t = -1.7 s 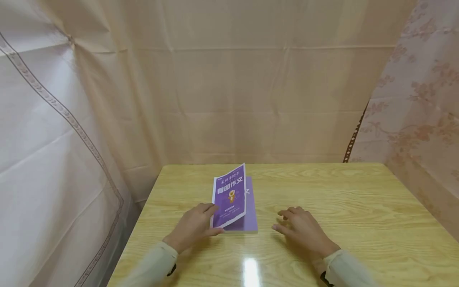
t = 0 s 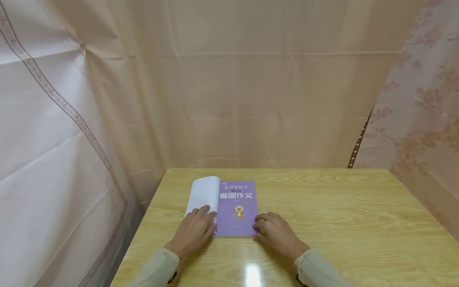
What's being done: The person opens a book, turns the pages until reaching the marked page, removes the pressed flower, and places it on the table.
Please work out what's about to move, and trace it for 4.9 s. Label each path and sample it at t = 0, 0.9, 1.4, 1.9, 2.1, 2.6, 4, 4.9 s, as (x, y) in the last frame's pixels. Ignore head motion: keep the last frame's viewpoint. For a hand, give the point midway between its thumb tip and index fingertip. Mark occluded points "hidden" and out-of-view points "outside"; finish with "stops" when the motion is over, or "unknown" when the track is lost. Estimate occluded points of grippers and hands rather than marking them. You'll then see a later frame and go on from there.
left hand: (216, 218) (225, 225) (225, 227) (220, 215) (215, 205) (214, 215) (226, 232) (217, 209)
right hand: (255, 232) (254, 230) (252, 225) (248, 215) (250, 226) (252, 234) (253, 230) (253, 225)

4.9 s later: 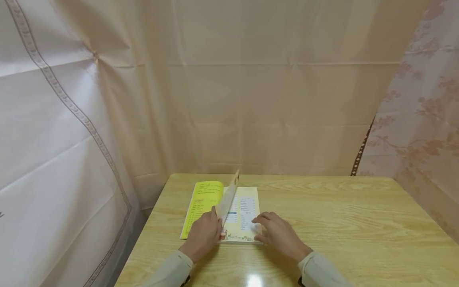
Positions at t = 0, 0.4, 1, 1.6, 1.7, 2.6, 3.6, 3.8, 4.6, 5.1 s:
left hand: (219, 213) (215, 208) (219, 225) (225, 233) (227, 237) (227, 235) (212, 214) (210, 216) (224, 229) (227, 234)
right hand: (255, 230) (256, 238) (257, 236) (257, 234) (256, 234) (254, 226) (257, 239) (256, 240) (258, 237) (258, 236)

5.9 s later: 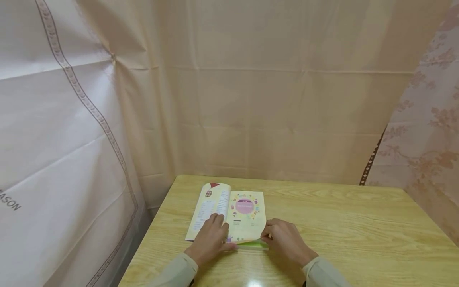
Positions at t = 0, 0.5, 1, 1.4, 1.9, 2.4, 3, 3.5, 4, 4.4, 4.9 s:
left hand: (232, 241) (229, 226) (224, 212) (219, 223) (222, 224) (229, 229) (233, 233) (226, 217) (220, 221) (222, 226) (224, 226)
right hand: (262, 238) (260, 226) (260, 243) (261, 246) (261, 246) (263, 240) (262, 234) (262, 236) (261, 245) (262, 245) (264, 242)

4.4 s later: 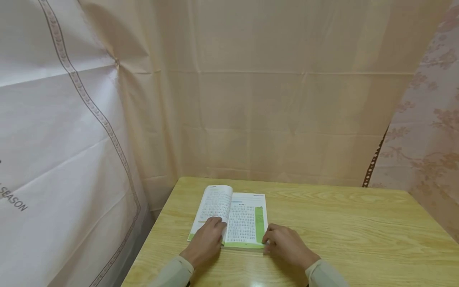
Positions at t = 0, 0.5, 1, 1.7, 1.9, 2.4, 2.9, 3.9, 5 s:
left hand: (224, 228) (225, 228) (232, 237) (231, 233) (228, 223) (229, 221) (227, 229) stops
right hand: (264, 247) (265, 244) (265, 242) (261, 230) (261, 232) (263, 249) (264, 249) (265, 246) (260, 226)

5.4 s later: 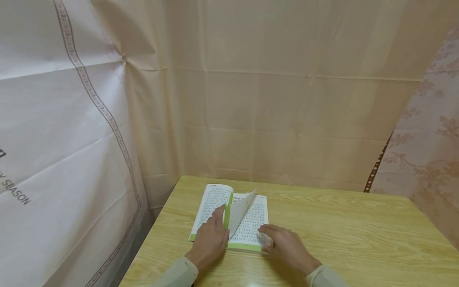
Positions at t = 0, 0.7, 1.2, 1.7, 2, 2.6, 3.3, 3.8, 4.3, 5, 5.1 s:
left hand: (227, 217) (226, 225) (228, 231) (231, 233) (234, 238) (229, 224) (226, 216) (222, 227) (227, 230) (234, 237) (235, 241)
right hand: (261, 239) (262, 246) (263, 247) (263, 244) (264, 241) (261, 230) (261, 249) (263, 249) (266, 246) stops

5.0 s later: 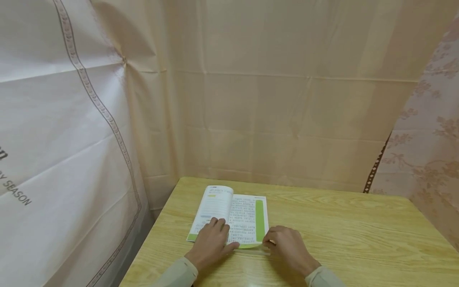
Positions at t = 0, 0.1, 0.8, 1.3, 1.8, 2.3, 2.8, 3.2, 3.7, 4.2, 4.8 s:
left hand: (232, 237) (233, 241) (230, 231) (226, 216) (227, 226) (229, 230) (233, 239) (234, 246) (229, 230) (226, 218) (227, 231)
right hand: (265, 244) (265, 244) (263, 231) (262, 247) (264, 249) (267, 249) (269, 246) (267, 244) (263, 233) (262, 247) (264, 251)

